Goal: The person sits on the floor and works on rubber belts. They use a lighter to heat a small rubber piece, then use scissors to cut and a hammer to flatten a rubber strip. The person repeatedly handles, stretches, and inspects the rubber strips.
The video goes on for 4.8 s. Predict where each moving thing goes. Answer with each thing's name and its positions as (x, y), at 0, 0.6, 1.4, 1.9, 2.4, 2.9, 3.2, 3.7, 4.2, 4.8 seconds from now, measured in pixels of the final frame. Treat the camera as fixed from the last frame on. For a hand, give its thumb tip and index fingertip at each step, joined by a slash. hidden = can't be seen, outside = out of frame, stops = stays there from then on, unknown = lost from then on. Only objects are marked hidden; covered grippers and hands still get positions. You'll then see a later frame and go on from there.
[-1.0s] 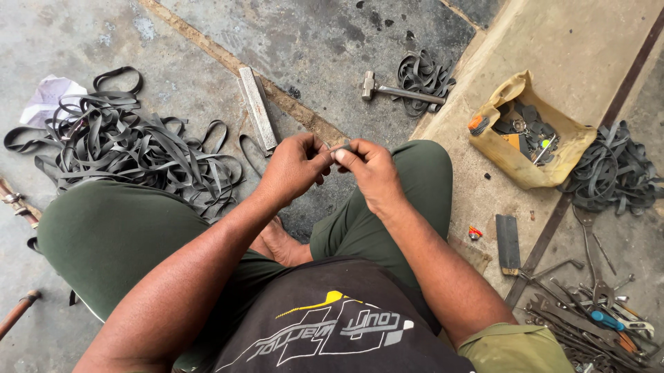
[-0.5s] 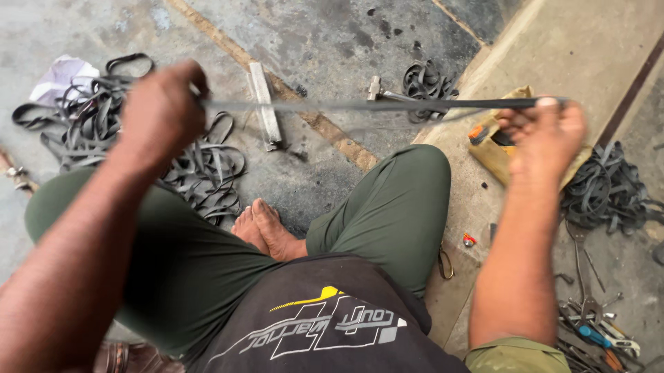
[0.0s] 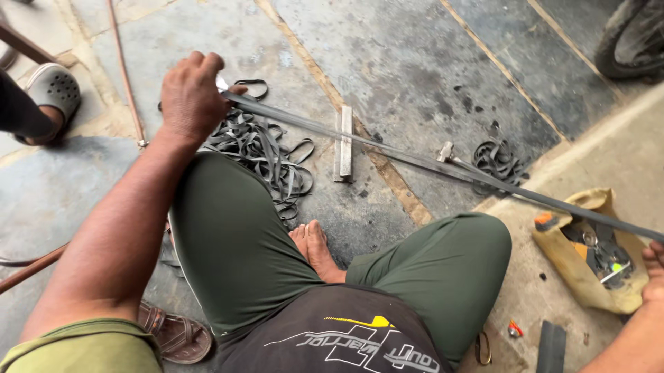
long dark rubber strip: (436, 166) (437, 186) (426, 225) (443, 218) (444, 218) (438, 224) (424, 235) (466, 250) (472, 260) (469, 251)
left hand: (243, 89)/(216, 69) (307, 138)/(308, 130) (430, 221)/(426, 233) (442, 217)/(440, 233) (436, 223)/(432, 236) (435, 225)/(431, 239) (452, 205)/(459, 200) (460, 248)/(461, 261) (461, 262)/(458, 267) (465, 252)/(465, 258)
right hand: (646, 243)/(656, 245) (635, 195)/(632, 196) (441, 221)/(437, 216) (462, 216)/(448, 218) (444, 219)/(440, 219) (463, 216)/(442, 218) (443, 235)/(453, 233) (475, 240)/(475, 242) (486, 254)/(483, 260) (536, 344)/(570, 348)

